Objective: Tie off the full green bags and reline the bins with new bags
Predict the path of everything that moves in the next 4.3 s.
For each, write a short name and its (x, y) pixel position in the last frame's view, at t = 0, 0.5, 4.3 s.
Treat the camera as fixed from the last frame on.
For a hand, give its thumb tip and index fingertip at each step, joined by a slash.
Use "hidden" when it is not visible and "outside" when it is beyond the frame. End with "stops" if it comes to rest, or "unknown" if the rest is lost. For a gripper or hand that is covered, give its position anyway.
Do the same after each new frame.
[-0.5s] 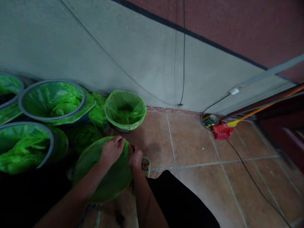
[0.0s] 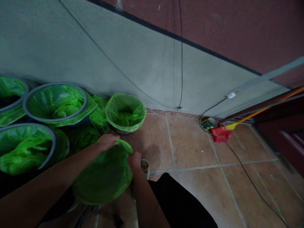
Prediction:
green plastic bin bag: (105, 172) (114, 161) (108, 167)
left hand: (118, 143)/(118, 142) (118, 140)/(118, 129) unknown
right hand: (131, 154)/(129, 152) (137, 158)/(145, 153) (130, 147)/(136, 143)

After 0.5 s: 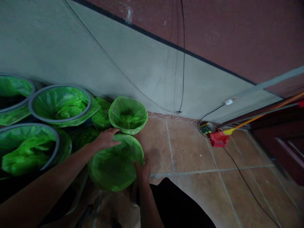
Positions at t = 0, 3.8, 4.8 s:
green plastic bin bag: (116, 162) (109, 168) (106, 173)
right hand: (138, 160)/(146, 156) (131, 149)/(138, 145) (132, 147)/(133, 143)

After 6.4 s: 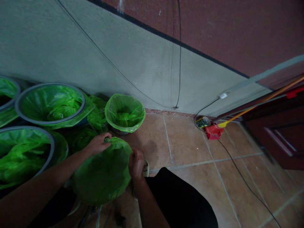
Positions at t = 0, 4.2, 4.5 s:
green plastic bin bag: (103, 171) (111, 169) (111, 169)
left hand: (111, 142)/(112, 140) (92, 140)/(90, 135) (102, 142)/(101, 138)
right hand: (132, 155)/(131, 150) (136, 156)/(135, 155) (137, 156)/(143, 151)

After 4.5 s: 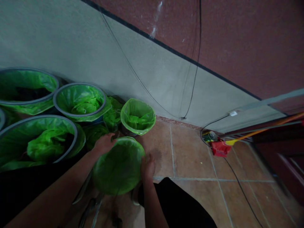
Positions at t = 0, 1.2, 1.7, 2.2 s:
left hand: (115, 139)/(114, 136) (122, 143)/(122, 142) (112, 145)/(108, 135) (115, 139)/(117, 140)
right hand: (144, 158)/(149, 154) (133, 146)/(134, 143) (140, 162)/(143, 159) (136, 143)/(135, 140)

